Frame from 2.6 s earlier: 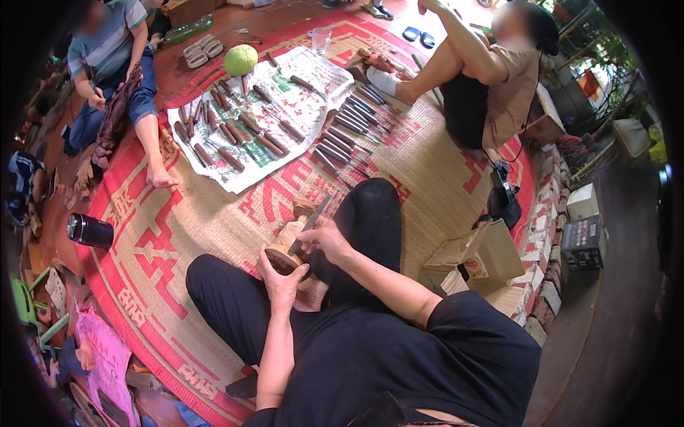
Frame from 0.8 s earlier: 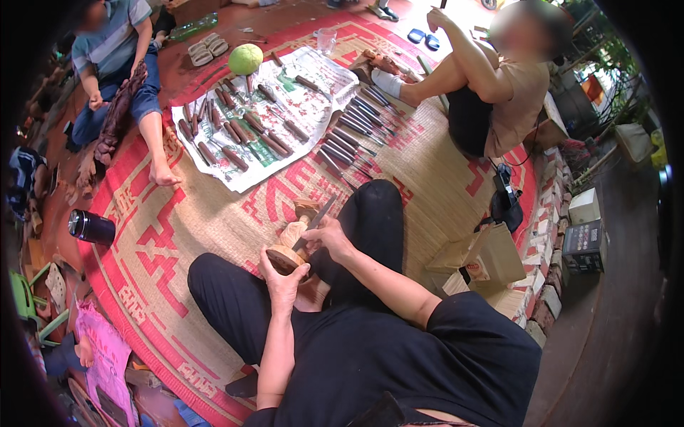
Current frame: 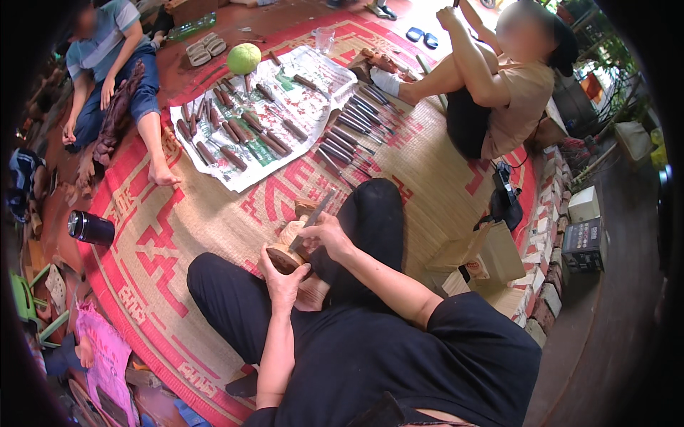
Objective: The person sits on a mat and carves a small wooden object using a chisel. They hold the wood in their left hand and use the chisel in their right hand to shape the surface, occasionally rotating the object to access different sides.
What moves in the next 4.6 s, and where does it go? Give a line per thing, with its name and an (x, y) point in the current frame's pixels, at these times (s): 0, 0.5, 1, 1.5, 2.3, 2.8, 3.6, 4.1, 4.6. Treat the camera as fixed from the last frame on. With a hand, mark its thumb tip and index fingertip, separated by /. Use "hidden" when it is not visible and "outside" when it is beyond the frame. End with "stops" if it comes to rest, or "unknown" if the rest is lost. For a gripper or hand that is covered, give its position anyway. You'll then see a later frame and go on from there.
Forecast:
small carved wooden figurine: (292, 236) (293, 235) (292, 236) (294, 235) (292, 238) (288, 240) (277, 234) (285, 239) (288, 240)
flat metal chisel: (312, 220) (316, 220) (314, 219) (315, 218) (332, 217) stops
left hand: (310, 267)/(266, 244) (309, 268)/(267, 244) (310, 268)/(268, 244) (311, 268)/(268, 244) (292, 259)/(264, 249) (275, 256)/(276, 256) (259, 256)/(270, 246) (278, 254)/(264, 252) (290, 258)/(262, 248)
right hand: (302, 231)/(305, 225) (303, 231)/(308, 224) (301, 232)/(308, 226) (302, 230)/(308, 225) (324, 224)/(328, 219) (322, 230)/(326, 224) (324, 228)/(326, 223) (321, 232)/(324, 225) (320, 233)/(323, 226)

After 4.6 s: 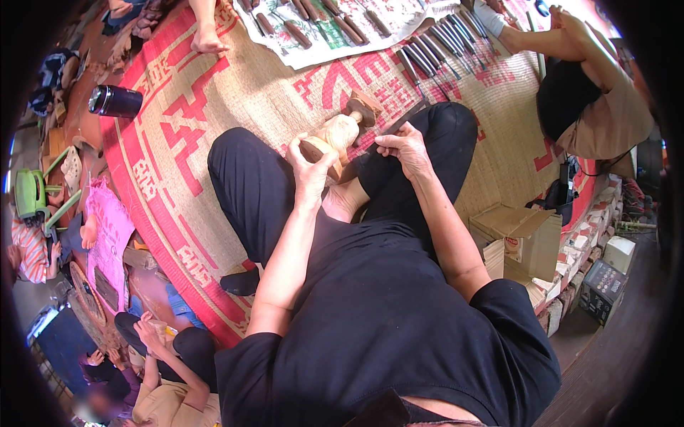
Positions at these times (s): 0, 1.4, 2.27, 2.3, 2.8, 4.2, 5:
flat metal chisel: (392, 128) (391, 128) (391, 124) (392, 123) (392, 124) (367, 125) (367, 121)
left hand: (335, 155)/(305, 135) (305, 142)/(297, 132) (318, 144)/(292, 134) stops
right hand: (379, 137)/(383, 131) (376, 139)/(379, 133) (372, 141)/(376, 136) (373, 140)/(377, 136) (372, 141)/(377, 137) (349, 135)/(354, 135) (347, 134)/(351, 135)

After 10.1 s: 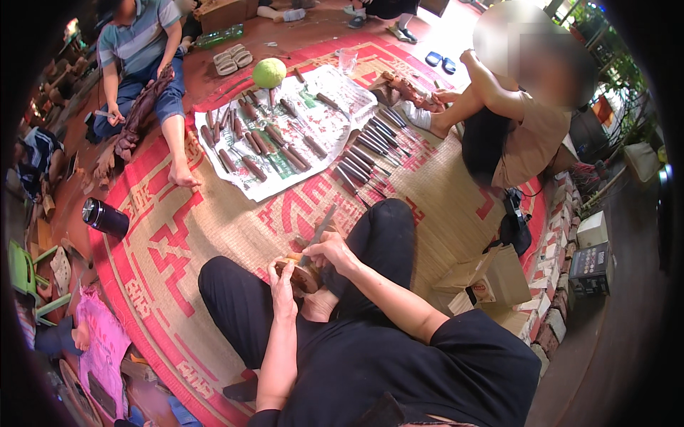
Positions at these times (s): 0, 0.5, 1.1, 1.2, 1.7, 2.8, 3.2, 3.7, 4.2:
flat metal chisel: (318, 234) (323, 230) (330, 233) (330, 231) (333, 232) (327, 233) (325, 234) stops
right hand: (308, 247)/(314, 250) (310, 247)/(317, 248) (320, 244)/(322, 244) (319, 244)/(322, 243) (322, 244)/(326, 243) (317, 247)/(320, 248) (314, 247)/(319, 248) stops

